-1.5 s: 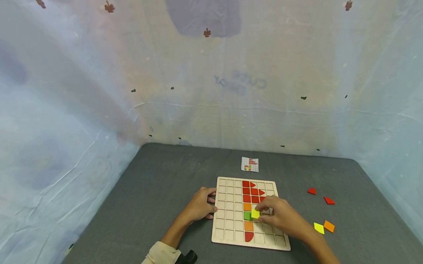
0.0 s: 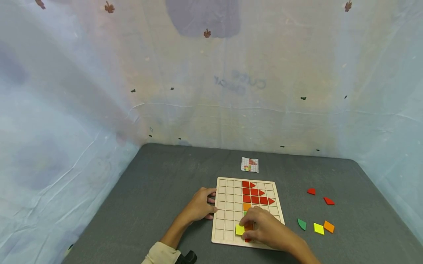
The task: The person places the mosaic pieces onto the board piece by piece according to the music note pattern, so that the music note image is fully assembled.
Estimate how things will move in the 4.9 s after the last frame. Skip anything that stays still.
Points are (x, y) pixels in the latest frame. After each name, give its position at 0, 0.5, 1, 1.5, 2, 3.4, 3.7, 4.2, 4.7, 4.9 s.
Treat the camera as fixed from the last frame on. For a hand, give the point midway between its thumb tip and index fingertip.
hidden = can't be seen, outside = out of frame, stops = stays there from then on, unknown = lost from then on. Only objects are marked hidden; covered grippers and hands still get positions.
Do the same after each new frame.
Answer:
yellow square tile: (319, 229) (319, 229) (319, 229) (319, 229) (319, 229) (317, 220) (317, 219) (316, 217) (306, 212) (301, 210)
right hand: (238, 234) (237, 240) (240, 236) (261, 220) (287, 214) (316, 222) (317, 223) (315, 221) (304, 214) (298, 213)

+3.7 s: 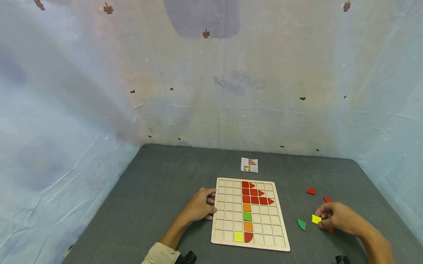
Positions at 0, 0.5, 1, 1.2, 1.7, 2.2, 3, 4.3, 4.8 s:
yellow square tile: (317, 219) (315, 217) (305, 212) (300, 210) (282, 209) (267, 213) (248, 218) (238, 224) (238, 226)
right hand: (317, 222) (315, 221) (304, 214) (298, 213) (279, 214) (265, 216) (246, 222) (233, 227) (235, 228)

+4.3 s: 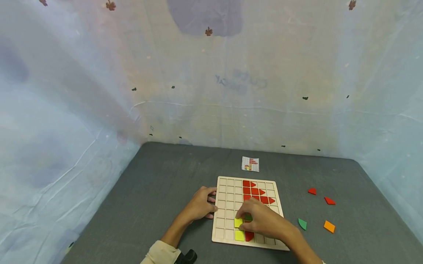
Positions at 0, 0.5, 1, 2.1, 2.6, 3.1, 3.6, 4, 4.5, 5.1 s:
right hand: (234, 226) (236, 227) (241, 221) (265, 204) (280, 202) (303, 209) (316, 216) (321, 223) (325, 228) (328, 230)

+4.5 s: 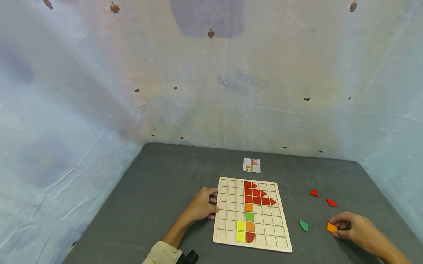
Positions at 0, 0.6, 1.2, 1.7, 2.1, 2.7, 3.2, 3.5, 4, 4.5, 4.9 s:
orange square tile: (332, 228) (332, 227) (316, 221) (297, 216) (282, 214) (266, 214) (252, 216) (244, 219) (237, 220) (232, 224) (231, 225)
right hand: (327, 230) (330, 232) (313, 223) (294, 220) (279, 218) (263, 217) (250, 219) (242, 222) (234, 223) (229, 227) (229, 228)

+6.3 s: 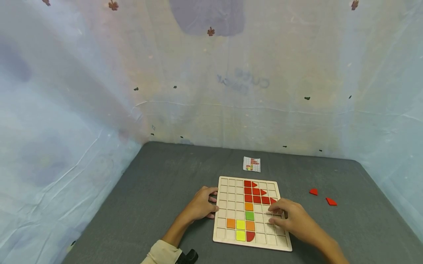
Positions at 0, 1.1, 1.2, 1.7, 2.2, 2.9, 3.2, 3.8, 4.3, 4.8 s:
green quarter-circle tile: (304, 224) (304, 224) (304, 224) (306, 225) (305, 224) (295, 220) (288, 218) (270, 217) (255, 218) (242, 221)
right hand: (265, 218) (295, 224) (297, 224) (302, 228) (303, 228) (293, 225) (285, 222) (267, 221) (253, 223) (240, 226)

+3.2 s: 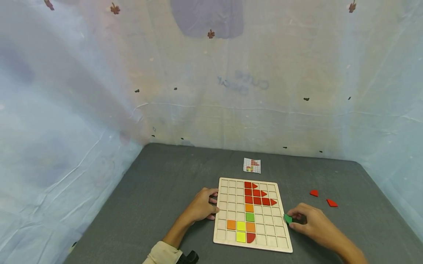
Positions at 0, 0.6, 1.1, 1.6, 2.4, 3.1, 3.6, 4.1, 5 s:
green quarter-circle tile: (288, 219) (270, 218) (256, 219) (243, 222) (233, 231) (232, 235) stops
right hand: (285, 223) (268, 222) (253, 224) (240, 227) (230, 234) (229, 238) (231, 234) (242, 219) (276, 194)

